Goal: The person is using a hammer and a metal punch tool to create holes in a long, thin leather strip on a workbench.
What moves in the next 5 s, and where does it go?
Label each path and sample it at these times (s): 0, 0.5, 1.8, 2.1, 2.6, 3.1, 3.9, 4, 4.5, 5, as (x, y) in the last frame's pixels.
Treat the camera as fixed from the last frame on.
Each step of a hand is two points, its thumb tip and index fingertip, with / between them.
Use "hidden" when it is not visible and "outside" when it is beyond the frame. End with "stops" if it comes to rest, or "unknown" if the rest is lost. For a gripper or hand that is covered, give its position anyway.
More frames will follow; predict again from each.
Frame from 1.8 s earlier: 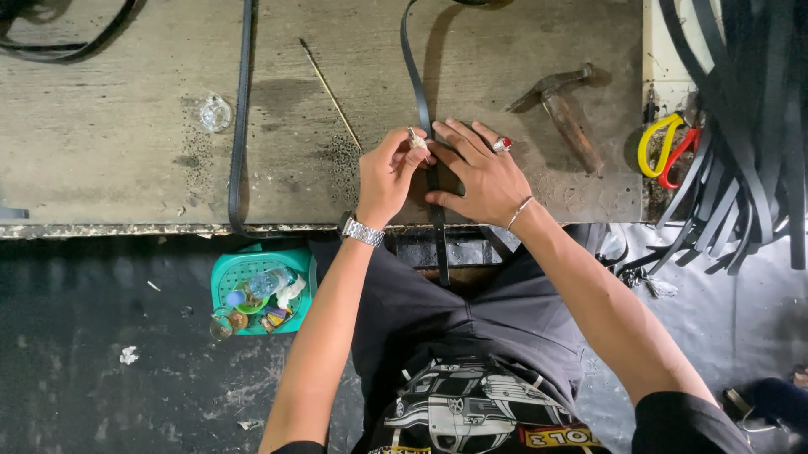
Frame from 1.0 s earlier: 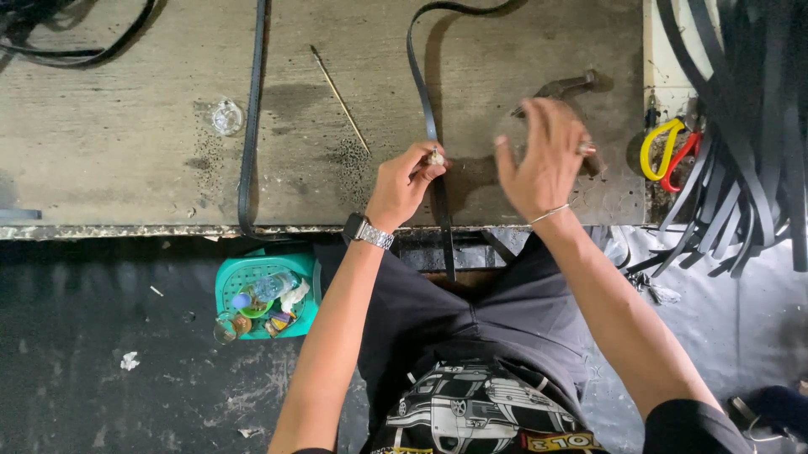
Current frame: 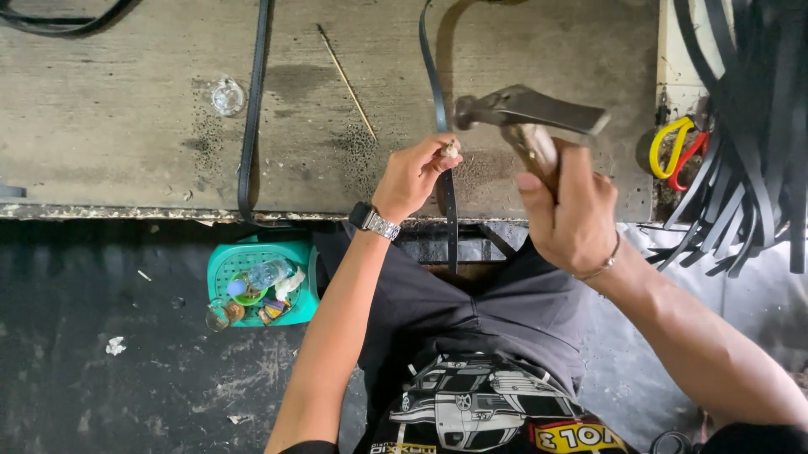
claw hammer with wooden handle: (535, 141) (570, 93) (578, 106) (578, 106) (570, 99) (494, 135) (572, 95) (580, 92) stops
metal punch with white wrap: (451, 150) (445, 148) (431, 133) (435, 134) (440, 140) (446, 145) (444, 141) (441, 143) (416, 130) (426, 135)
left hand: (459, 157)/(459, 145) (459, 155)/(457, 142) (432, 135)/(433, 123) (436, 137)/(440, 126) (451, 146)/(451, 133) (457, 150)/(451, 141) (451, 152)/(447, 140) (453, 149)/(449, 137) (415, 131)/(418, 121) (429, 138)/(431, 128)
right hand: (522, 169)/(533, 148) (563, 121)/(588, 97) (443, 196)/(456, 157) (444, 197)/(454, 154) (562, 125)/(590, 113) (486, 158)/(516, 154) (570, 120)/(578, 84) (515, 126)/(517, 96) (434, 197)/(439, 146) (435, 198)/(444, 143)

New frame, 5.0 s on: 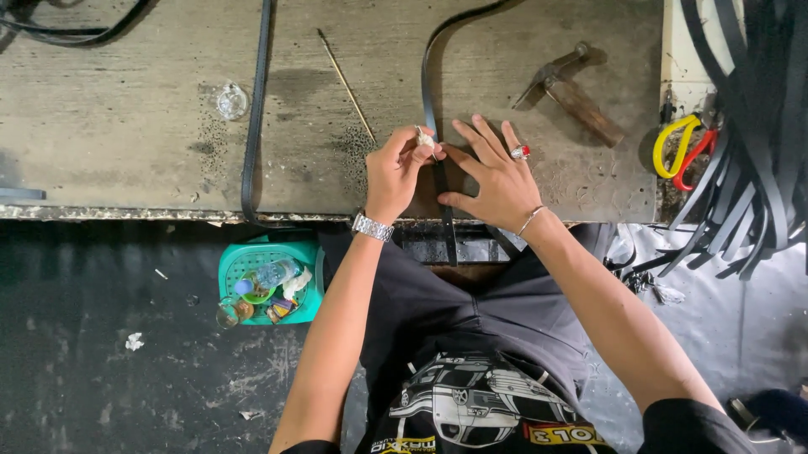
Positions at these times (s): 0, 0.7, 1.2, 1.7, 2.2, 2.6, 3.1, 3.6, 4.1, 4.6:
claw hammer with wooden handle: (572, 98) (572, 98) (569, 97) (462, 153) (517, 110) (555, 97) stops
metal punch with white wrap: (425, 140) (433, 148) (431, 150) (435, 158) (435, 154) (435, 154) (377, 135) (396, 132) (415, 126) (417, 129)
left hand: (429, 143)/(431, 133) (440, 151)/(442, 144) (439, 155)/(439, 143) (445, 160)/(444, 146) (448, 161)/(445, 147) (445, 160)/(442, 142) (369, 130)/(379, 122) (396, 133)/(400, 120) (423, 130)/(419, 117) (426, 132)/(421, 118)
right hand: (436, 202)/(445, 147) (436, 201)/(447, 146) (565, 115)/(594, 101) (480, 177)/(498, 159) (516, 140)/(543, 127) (468, 167)/(469, 124) (432, 194)/(443, 139) (436, 193)/(437, 147) stops

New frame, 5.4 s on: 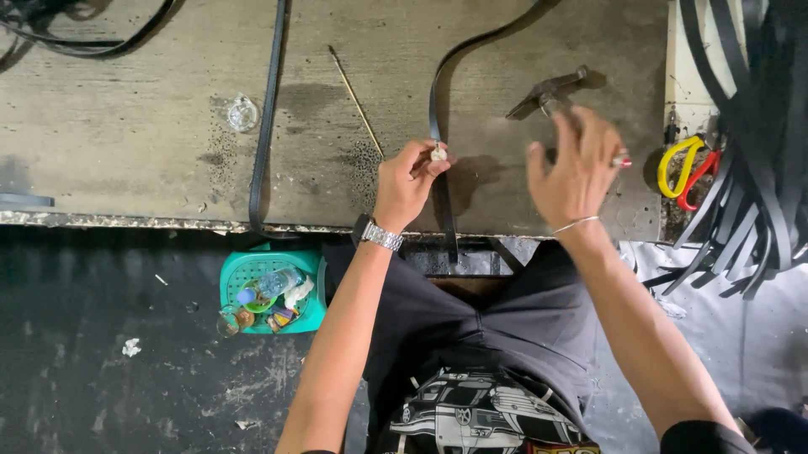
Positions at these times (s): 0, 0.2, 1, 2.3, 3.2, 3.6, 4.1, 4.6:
claw hammer with wooden handle: (553, 103) (567, 113) (503, 141) (553, 138) stops
metal punch with white wrap: (438, 153) (438, 154) (442, 160) (387, 150) (398, 139) (377, 149) (389, 155) (425, 164)
long black leather strip: (433, 103) (433, 104) (432, 104) (427, 104) (432, 105) (421, 112) (442, 108) (463, 110)
left hand: (449, 158)/(440, 146) (449, 158)/(440, 149) (455, 164)/(444, 154) (386, 142)/(394, 144) (424, 132)/(421, 148) (399, 137)/(400, 150) (414, 148)/(415, 159) (426, 137)/(442, 135)
right hand: (537, 145)/(553, 116) (573, 137)/(599, 131) (506, 180)/(531, 181) (435, 202)/(441, 154) (441, 202)/(448, 150) (422, 272)/(413, 227) (442, 249)/(436, 238) (481, 184)/(485, 176)

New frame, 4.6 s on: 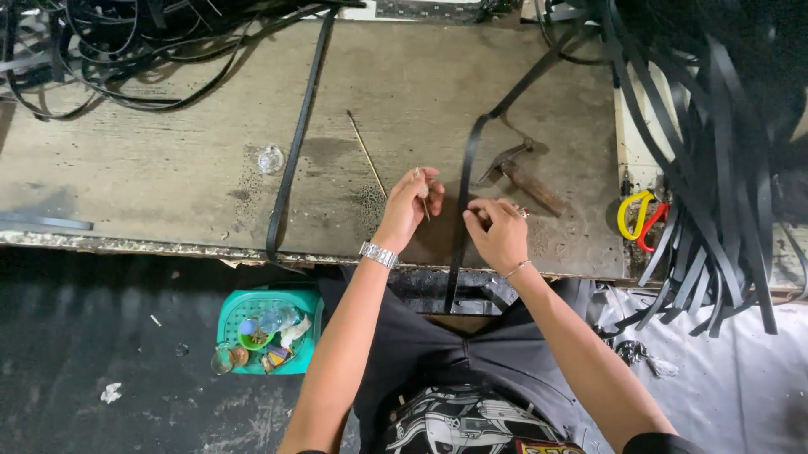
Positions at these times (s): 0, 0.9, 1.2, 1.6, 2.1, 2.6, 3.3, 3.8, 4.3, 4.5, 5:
metal punch with white wrap: (422, 195) (428, 194) (451, 201) (431, 193) (428, 185) (277, 209) (254, 221) (257, 221) (367, 220) (405, 221) (449, 223)
left hand: (423, 174)/(435, 173) (441, 187)/(448, 191) (463, 197)/(461, 199) (431, 181)/(439, 184) (433, 182)/(438, 184) (253, 206)/(268, 202) (232, 222)/(243, 216) (231, 220)/(244, 216) (361, 197)/(355, 208) (404, 198)/(395, 210) (444, 215)/(453, 212)
right hand: (468, 214)/(470, 208) (467, 212)/(467, 205) (476, 208)/(475, 202) (481, 203)/(479, 199) (477, 203)/(474, 198) (337, 214)/(326, 214) (294, 210)/(295, 207) (300, 210)/(302, 209) (404, 244)/(399, 236) (438, 247)/(434, 239) (480, 249)/(476, 244)

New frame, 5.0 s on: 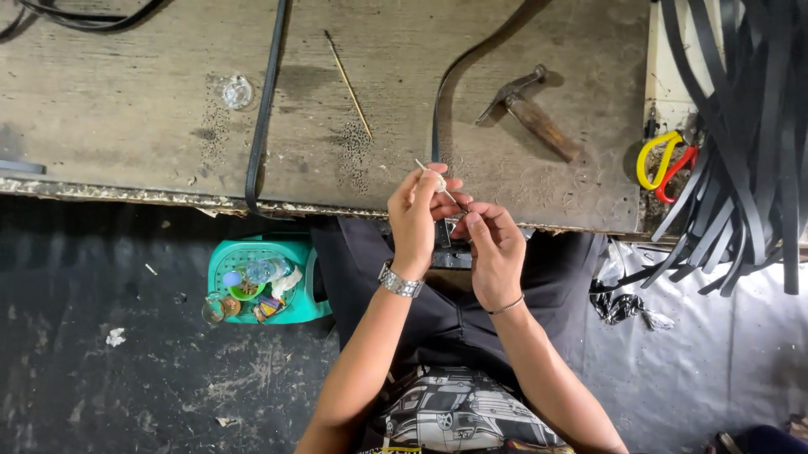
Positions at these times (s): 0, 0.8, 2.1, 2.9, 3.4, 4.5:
metal punch with white wrap: (438, 183) (411, 143) (412, 146) (413, 147) (413, 148) (420, 150)
left hand: (432, 174)/(444, 169) (395, 135)/(414, 131) (396, 139)/(413, 135) (397, 141)/(414, 136) (399, 142)/(415, 136) (407, 144)/(422, 137)
right hand: (473, 215)/(469, 209) (449, 175)/(444, 172) (453, 179)/(453, 171) stops

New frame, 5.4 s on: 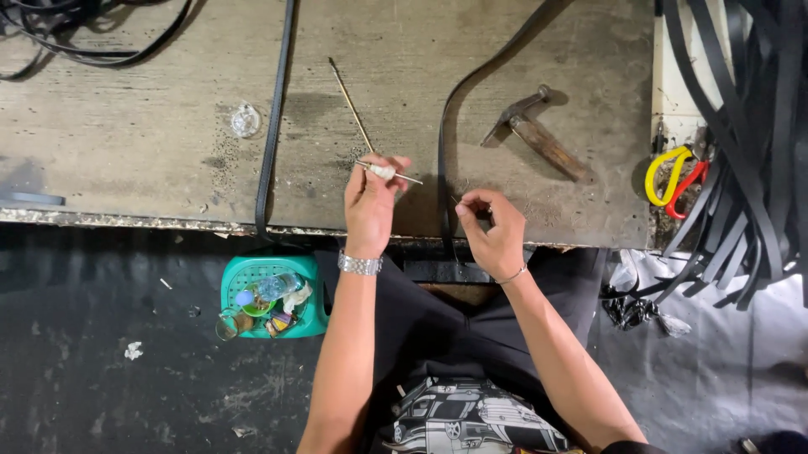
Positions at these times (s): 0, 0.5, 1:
metal punch with white wrap: (384, 172) (359, 161) (371, 162)
left hand: (368, 168)/(385, 164) (344, 157)/(353, 151) (357, 159)/(365, 150)
right hand: (461, 205)/(466, 200) (489, 180)/(487, 178) (398, 246)/(409, 189)

